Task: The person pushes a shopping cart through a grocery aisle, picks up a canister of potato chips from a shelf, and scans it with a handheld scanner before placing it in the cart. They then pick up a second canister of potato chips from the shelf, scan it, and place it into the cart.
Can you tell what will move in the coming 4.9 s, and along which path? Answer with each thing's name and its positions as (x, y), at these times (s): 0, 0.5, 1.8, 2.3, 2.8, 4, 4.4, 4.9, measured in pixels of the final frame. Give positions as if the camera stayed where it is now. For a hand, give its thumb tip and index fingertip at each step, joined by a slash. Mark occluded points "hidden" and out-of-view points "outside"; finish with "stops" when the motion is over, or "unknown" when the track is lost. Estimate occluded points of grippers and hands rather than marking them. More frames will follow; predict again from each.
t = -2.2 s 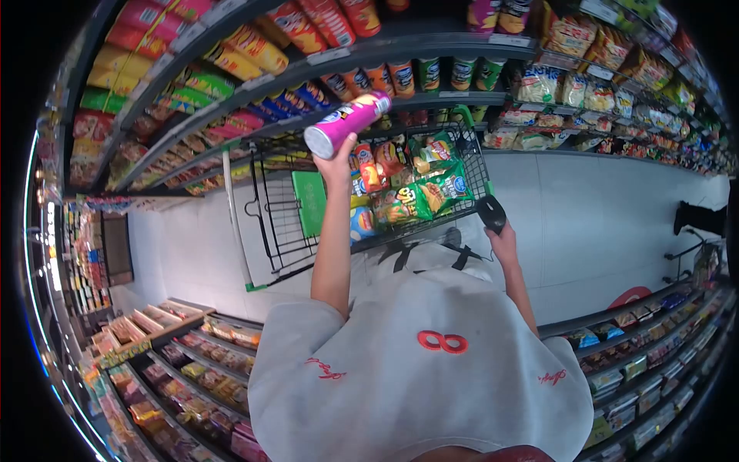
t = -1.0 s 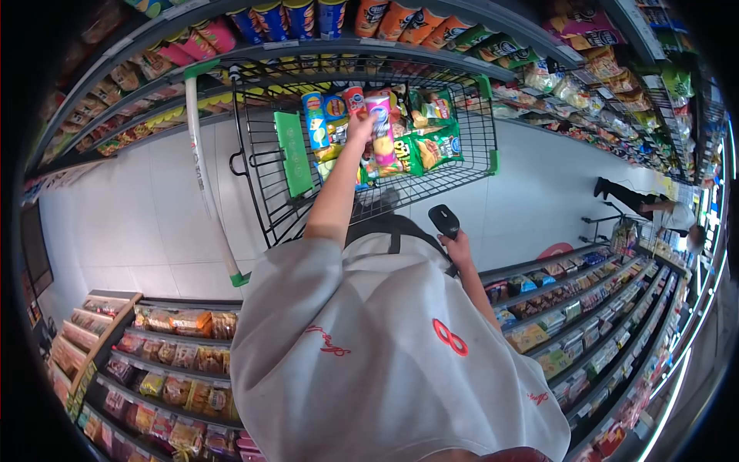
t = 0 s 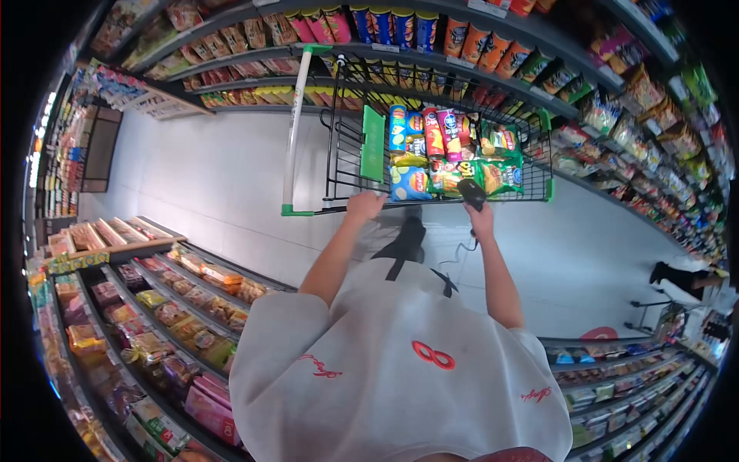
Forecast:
black wire shopping cart with green trim: (425, 147) (430, 153) (377, 157) (345, 161) (318, 154) (253, 140) (231, 140) (213, 138)
black handheld barcode scanner: (471, 193) (481, 198) (426, 215) (477, 214) (448, 179) (345, 129) (301, 127) (271, 126)
left hand: (385, 195)/(372, 204) (404, 211)/(390, 217) (314, 217)/(306, 207) (269, 219)/(264, 213) (266, 218)/(257, 203) (207, 183)/(209, 186) (190, 175)/(189, 183) (172, 168)/(172, 177)
right hand: (467, 203)/(471, 201) (474, 205)/(479, 204) (414, 225)/(418, 225) (465, 215)/(474, 219) (441, 182)/(443, 188) (336, 134)/(346, 139) (292, 134)/(303, 137) (264, 132)/(273, 136)

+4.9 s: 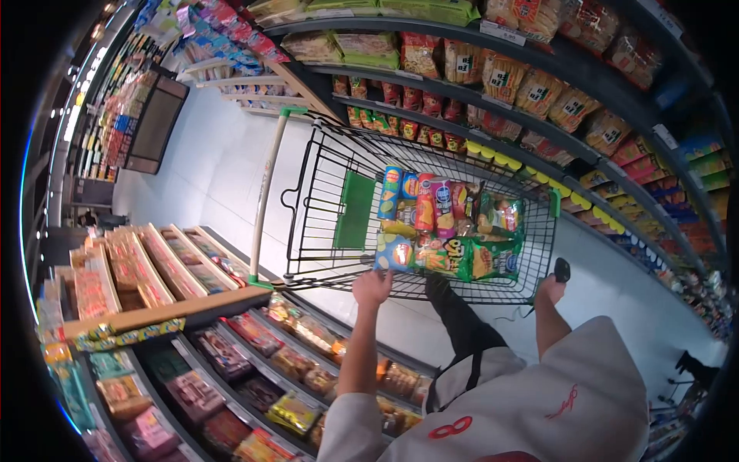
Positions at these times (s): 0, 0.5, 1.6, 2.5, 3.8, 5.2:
black wire shopping cart with green trim: (416, 217) (367, 197) (300, 172) (301, 173) (357, 236) (460, 295)
black handheld barcode scanner: (561, 271) (526, 250) (439, 215) (437, 214) (506, 303) (575, 343)
left hand: (391, 272)/(379, 281) (339, 245)/(331, 259) (269, 210)/(265, 222) (271, 210)/(267, 223) (330, 295)/(320, 297) (431, 357)/(421, 358)
right hand: (553, 276)/(556, 281) (514, 255)/(520, 262) (425, 220)/(433, 227) (425, 221)/(433, 228) (494, 308)/(504, 309) (566, 349)/(569, 352)

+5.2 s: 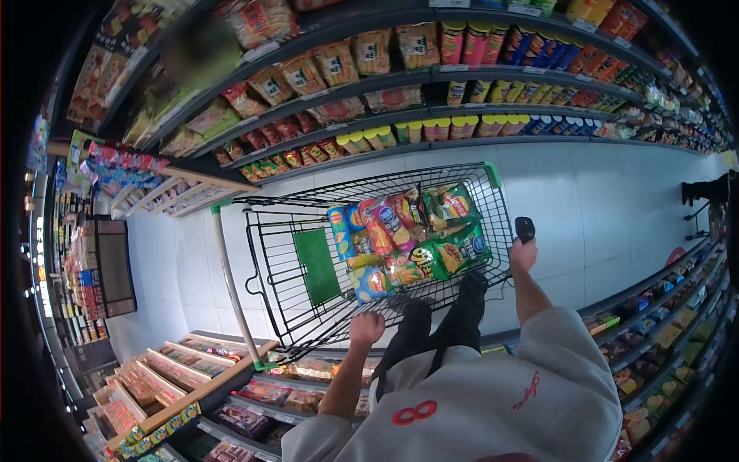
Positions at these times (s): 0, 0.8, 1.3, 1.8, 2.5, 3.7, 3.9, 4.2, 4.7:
black wire shopping cart with green trim: (372, 248) (427, 227) (438, 204) (443, 178) (447, 163) (451, 161) (451, 165) (448, 172) (444, 169)
blue Lay's chip canister with yellow lid: (342, 232) (342, 232) (342, 232) (342, 232) (342, 232) (397, 154) (400, 153) (400, 152) (433, 136)
black handheld barcode scanner: (524, 229) (569, 207) (576, 181) (574, 158) (568, 129) (565, 133) (564, 135) (563, 135) (570, 127)
left hand: (381, 315)/(376, 322) (446, 294)/(440, 299) (459, 259)/(455, 265) (465, 216)/(463, 222) (472, 191)/(470, 199) (410, 174)/(392, 167) (414, 172)/(395, 166) (416, 170)/(391, 164) (447, 143)/(441, 148)
right hand: (518, 240)/(525, 241) (565, 216)/(570, 217) (573, 190)/(577, 192) (572, 165)/(577, 168) (566, 136)/(571, 140) (563, 138)/(568, 140) (563, 141)/(566, 142) (561, 144)/(562, 144) (565, 135)/(567, 133)

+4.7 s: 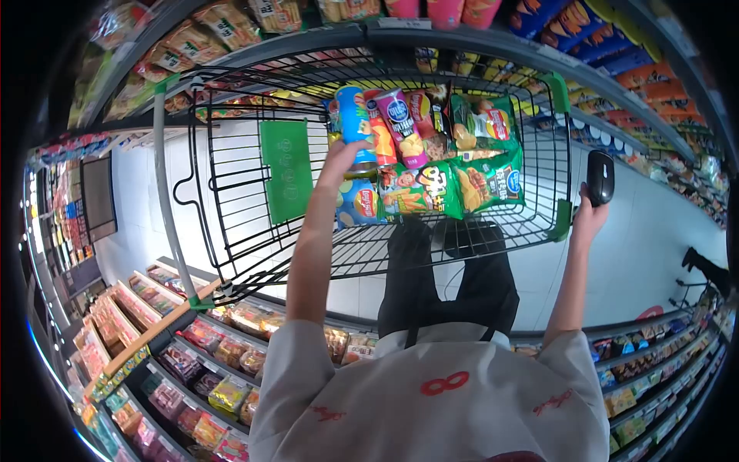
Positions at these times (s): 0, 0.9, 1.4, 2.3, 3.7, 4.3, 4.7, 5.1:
blue Lay's chip canister with yellow lid: (354, 125) (412, 104) (416, 117) (398, 114) hidden hidden hidden hidden
black handheld barcode scanner: (599, 178) (495, 123) (469, 147) (479, 143) (571, 319) (553, 340) (586, 267) (578, 189)
left hand: (370, 143)/(368, 143) (415, 130)/(399, 112) (390, 122)/(428, 122) (384, 130)/(405, 125) unknown
right hand: (584, 185)/(590, 183) (490, 145)/(491, 132) (473, 170)/(469, 148) (478, 165)/(478, 151) (563, 326)/(563, 326) (545, 338)/(546, 339) (573, 274)/(575, 272) (567, 193)/(569, 193)

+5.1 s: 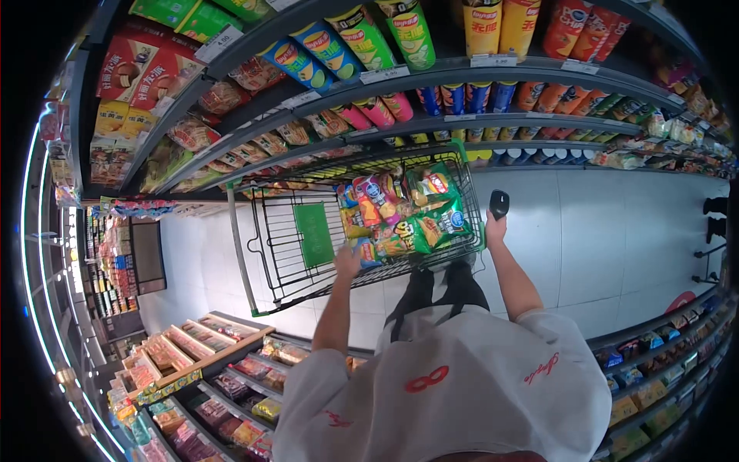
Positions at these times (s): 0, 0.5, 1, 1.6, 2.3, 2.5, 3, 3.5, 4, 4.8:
black wire shopping cart with green trim: (367, 223) (364, 230) (359, 246) (326, 263) (300, 273) (299, 273) (298, 272) (299, 266) (297, 262) (293, 251)
black handheld barcode scanner: (499, 204) (490, 210) (474, 226) (434, 246) (395, 246) (392, 246) (390, 246) (391, 244) (388, 238) (378, 226)
left hand: (358, 247)/(351, 244) (366, 283)/(363, 288) (359, 298)/(355, 306) (329, 312)/(324, 317) (305, 317)/(304, 322) (303, 317)/(302, 324) (302, 315)/(301, 322) (300, 311)/(299, 317) (297, 304)/(296, 311) (291, 293)/(289, 300)
right hand: (488, 210)/(495, 210) (482, 221)/(491, 221) (469, 237)/(479, 236) (428, 256)/(440, 256) (390, 255)/(403, 256) (388, 255)/(401, 256) (386, 256)/(398, 257) (387, 254)/(398, 256) (383, 248)/(396, 249) (374, 235)/(386, 237)

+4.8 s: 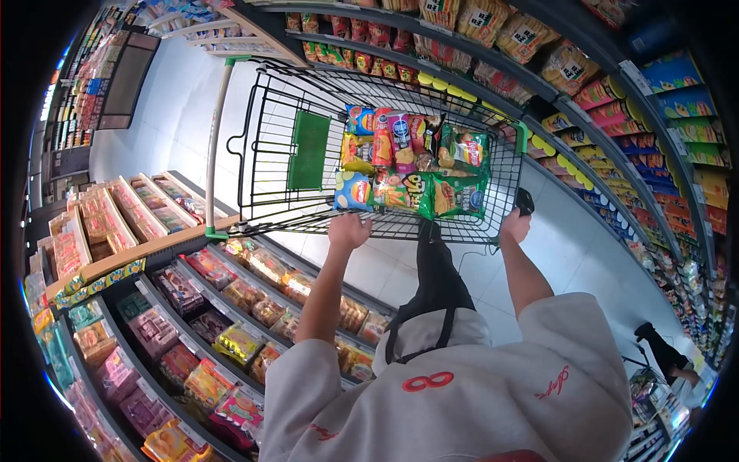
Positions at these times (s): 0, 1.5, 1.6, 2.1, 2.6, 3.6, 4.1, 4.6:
black wire shopping cart with green trim: (379, 156) (344, 134) (342, 134) (340, 136) (342, 137) (326, 137) (338, 152) (373, 195)
black handheld barcode scanner: (524, 202) (491, 194) (490, 194) (489, 195) (487, 193) (390, 213) (408, 225) (431, 266)
left hand: (369, 220)/(354, 227) (326, 196)/(309, 205) (323, 197)/(307, 207) (322, 198)/(306, 207) (323, 199)/(310, 203) (298, 206)/(288, 201) (314, 223)/(303, 214) (344, 254)/(329, 246)
right hand: (516, 209)/(522, 216) (481, 202)/(489, 208) (479, 203)/(487, 209) (479, 203)/(487, 210) (479, 199)/(485, 206) (381, 230)/(404, 217) (400, 244)/(424, 229) (425, 286)/(461, 262)

